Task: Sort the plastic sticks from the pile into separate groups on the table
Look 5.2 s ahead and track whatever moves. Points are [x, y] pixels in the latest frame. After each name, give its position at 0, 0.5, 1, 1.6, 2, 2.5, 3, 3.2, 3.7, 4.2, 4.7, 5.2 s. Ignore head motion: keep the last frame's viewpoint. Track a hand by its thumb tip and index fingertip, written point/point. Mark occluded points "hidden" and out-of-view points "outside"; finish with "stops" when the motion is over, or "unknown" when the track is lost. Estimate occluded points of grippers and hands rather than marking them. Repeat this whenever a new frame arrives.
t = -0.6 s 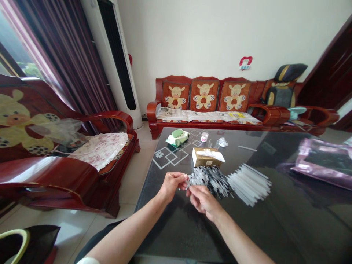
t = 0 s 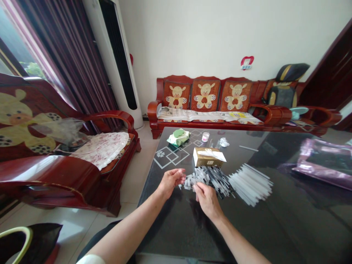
translucent plastic pen tube: [196, 189] [196, 192] [198, 193] [198, 190] [191, 196] [185, 186] [184, 184] [184, 184] [169, 169] [172, 171] [186, 184] [195, 196]
thin black pen refill: hidden hidden hidden hidden hidden hidden [217, 182] [218, 181] [198, 186] [193, 185] hidden hidden
left hand: [184, 170]/[186, 171] [183, 175]/[181, 176] [177, 181]/[179, 172] [188, 183]/[188, 179] [194, 188]/[192, 195] [186, 176]/[186, 183] [188, 180]/[185, 179] [187, 177]/[185, 180] [170, 166]/[170, 167] [174, 167]/[173, 169] [188, 179]/[187, 183] [195, 187]/[194, 190]
right hand: [195, 185]/[199, 197] [194, 190]/[197, 200] [197, 191]/[196, 197] [198, 190]/[196, 195] [190, 196]/[190, 203] [218, 184]/[216, 187] [220, 183]/[221, 187] [221, 181]/[221, 186] [207, 192]/[208, 197] [205, 192]/[206, 197] [199, 194]/[197, 189] [195, 196]/[195, 201]

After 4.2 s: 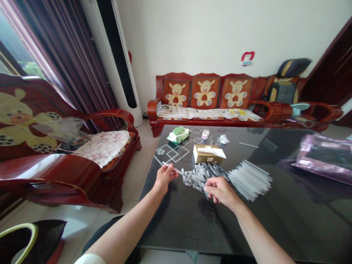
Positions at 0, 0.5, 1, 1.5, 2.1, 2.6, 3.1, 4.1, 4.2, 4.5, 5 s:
translucent plastic pen tube: [172, 168] [187, 180] [195, 191] [195, 195] [195, 197] [201, 183] [210, 176] [206, 176] [206, 176] [211, 174] [210, 175]
left hand: [174, 164]/[173, 166] [188, 176]/[187, 179] [195, 182]/[194, 186] [196, 185]/[195, 188] [196, 186]/[195, 189] [189, 179]/[188, 178] [184, 181]/[187, 179] [191, 183]/[191, 184] [191, 183]/[192, 183] [196, 182]/[195, 181] [199, 184]/[197, 182]
right hand: [205, 188]/[206, 192] [199, 190]/[197, 185] [195, 191]/[196, 196] [191, 193]/[193, 198] [190, 195]/[193, 200] [199, 182]/[200, 188] [206, 177]/[205, 182] [202, 179]/[201, 184] [202, 179]/[202, 183] [206, 175]/[206, 178] [204, 176]/[204, 179]

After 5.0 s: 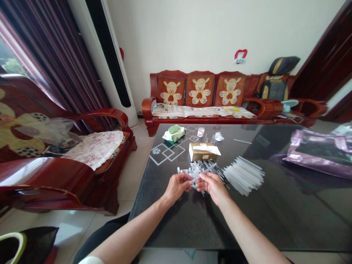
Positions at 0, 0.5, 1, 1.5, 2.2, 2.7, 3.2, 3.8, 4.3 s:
translucent plastic pen tube: [205, 172] [205, 172] [205, 172] [205, 172] [205, 172] [200, 176] [194, 179] [205, 172] [190, 194]
left hand: [194, 182]/[193, 180] [195, 182]/[193, 180] [194, 181]/[192, 180] [194, 183]/[189, 179] [193, 180]/[190, 180] [183, 170]/[182, 170] [183, 173]/[184, 176] [180, 183]/[191, 176] [191, 181]/[190, 187]
right hand: [199, 174]/[199, 177] [198, 174]/[198, 177] [198, 174]/[198, 177] [197, 174]/[197, 177] [198, 174]/[198, 176] [196, 178]/[195, 180] [192, 182]/[189, 185] [202, 176]/[200, 178] [186, 191]/[187, 196]

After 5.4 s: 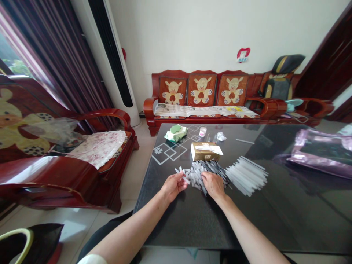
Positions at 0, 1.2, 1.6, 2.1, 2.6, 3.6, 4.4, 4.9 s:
translucent plastic pen tube: [183, 176] [181, 175] [181, 175] [178, 172] stops
right hand: [203, 176]/[202, 178] [203, 176]/[202, 176] [203, 173]/[202, 174] [191, 180]/[192, 180] [191, 180]/[192, 179] [194, 174]/[191, 179] [194, 174]/[191, 181] [191, 178]/[192, 181]

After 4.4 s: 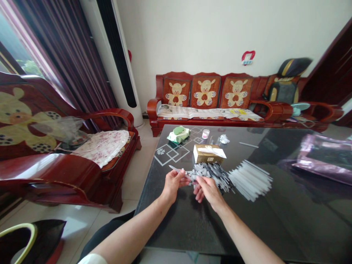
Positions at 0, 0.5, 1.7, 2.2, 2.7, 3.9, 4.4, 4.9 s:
translucent plastic pen tube: [181, 172] [181, 173] [197, 165] [199, 166] [197, 165] [188, 173] stops
left hand: [186, 170]/[186, 173] [185, 170]/[185, 173] [178, 162]/[179, 162] [190, 185]/[189, 186] [188, 176]/[187, 177] [178, 162]/[179, 163] stops
right hand: [197, 177]/[194, 184] [194, 181]/[194, 184] [203, 173]/[201, 178] [205, 174]/[203, 178] [203, 175]/[203, 180] [199, 181]/[198, 183] [198, 180]/[198, 188] [198, 179]/[197, 188]

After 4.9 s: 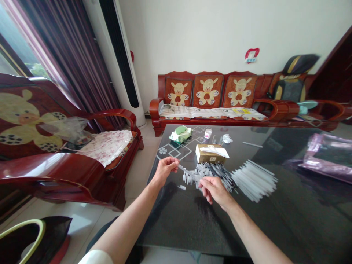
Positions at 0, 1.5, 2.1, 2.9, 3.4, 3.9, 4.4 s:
translucent plastic pen tube: [190, 174] [191, 179] [190, 179] [166, 171] [165, 179] stops
left hand: [180, 162]/[179, 163] [189, 171]/[188, 172] [188, 170]/[190, 172] [172, 171]/[172, 167] [171, 169]/[170, 166] [186, 177]/[189, 175] [193, 178]/[194, 177]
right hand: [201, 179]/[200, 188] [197, 182]/[198, 193] [197, 182]/[196, 191] [216, 174]/[214, 181] [229, 173]/[226, 175] [220, 179]/[221, 182] [216, 177]/[215, 181]

